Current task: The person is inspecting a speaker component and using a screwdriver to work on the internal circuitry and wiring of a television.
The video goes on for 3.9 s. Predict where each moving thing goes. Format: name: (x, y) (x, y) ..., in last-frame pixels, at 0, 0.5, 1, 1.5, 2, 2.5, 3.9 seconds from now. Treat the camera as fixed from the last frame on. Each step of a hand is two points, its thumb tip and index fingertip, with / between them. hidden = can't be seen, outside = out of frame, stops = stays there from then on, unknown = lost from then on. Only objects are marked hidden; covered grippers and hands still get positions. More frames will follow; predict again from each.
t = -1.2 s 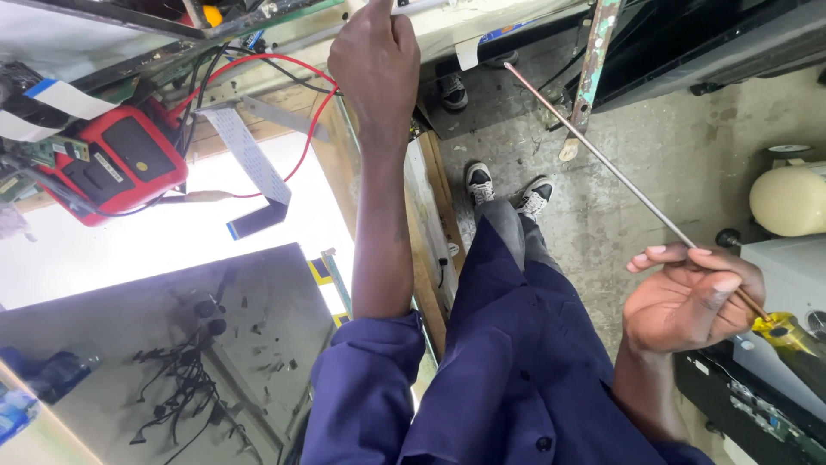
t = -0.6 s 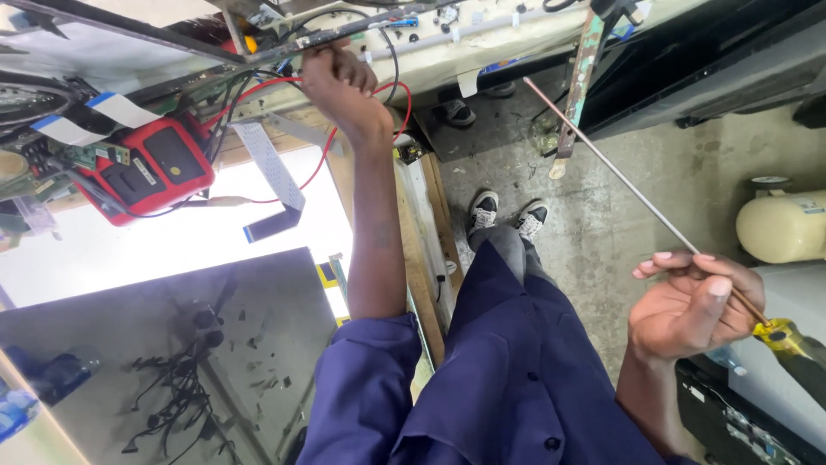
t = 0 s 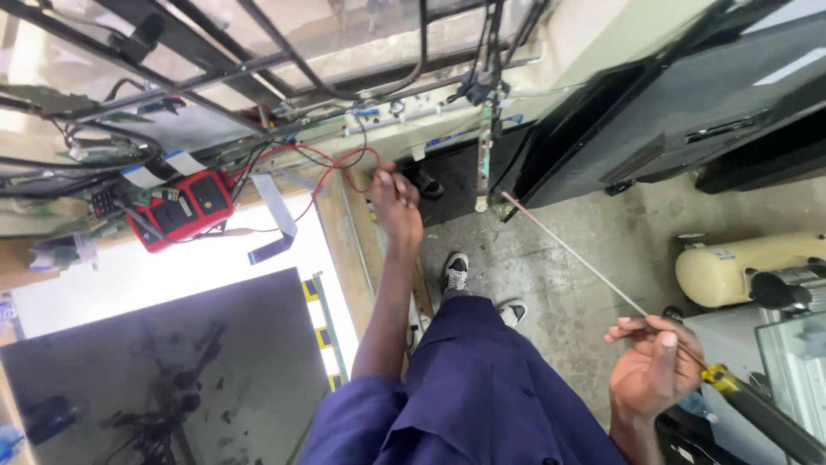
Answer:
long screwdriver with yellow and black handle: (656, 325) outside outside outside outside outside outside
left hand: (379, 176)/(386, 167) (635, 338)/(634, 335) outside outside outside outside outside
right hand: (667, 332)/(649, 320) outside outside outside outside outside outside

